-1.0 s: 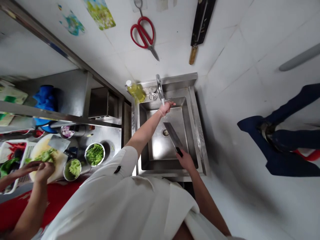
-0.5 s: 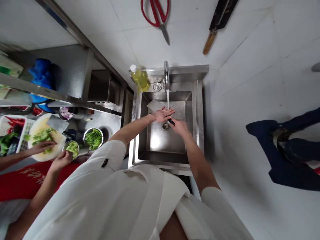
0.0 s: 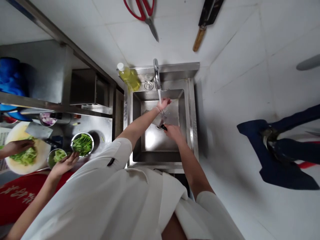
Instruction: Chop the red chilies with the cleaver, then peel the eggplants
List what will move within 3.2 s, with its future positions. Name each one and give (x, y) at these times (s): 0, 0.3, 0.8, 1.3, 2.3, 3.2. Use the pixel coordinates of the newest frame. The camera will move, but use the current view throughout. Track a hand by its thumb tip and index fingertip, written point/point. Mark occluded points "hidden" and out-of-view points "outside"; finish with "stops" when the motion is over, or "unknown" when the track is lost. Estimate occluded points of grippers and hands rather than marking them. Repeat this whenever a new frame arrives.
steel cleaver with black handle: (158, 121) (161, 117) (165, 118) (162, 120) (168, 124) (165, 124)
left hand: (172, 98)/(173, 102) (169, 93)/(170, 101) (168, 109)/(167, 102) (165, 102)/(162, 96) (151, 95)/(160, 96) (165, 103)/(164, 99)
right hand: (165, 131)/(164, 127) (163, 124)/(163, 124) (169, 122)/(167, 126) (169, 126)/(165, 131) (169, 140)/(170, 141) (165, 128)/(164, 132)

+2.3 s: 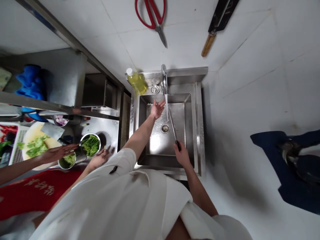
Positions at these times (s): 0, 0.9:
left hand: (157, 98)/(166, 99) (170, 106)/(170, 103)
right hand: (174, 144)/(175, 145) (170, 132)/(169, 136)

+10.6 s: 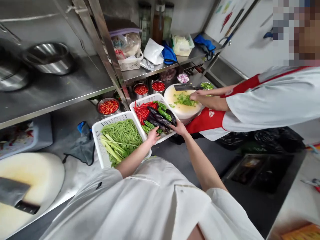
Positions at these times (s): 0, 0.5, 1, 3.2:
left hand: (159, 126)/(156, 128) (159, 129)/(156, 131) (166, 123)/(164, 126) (169, 118)/(165, 119)

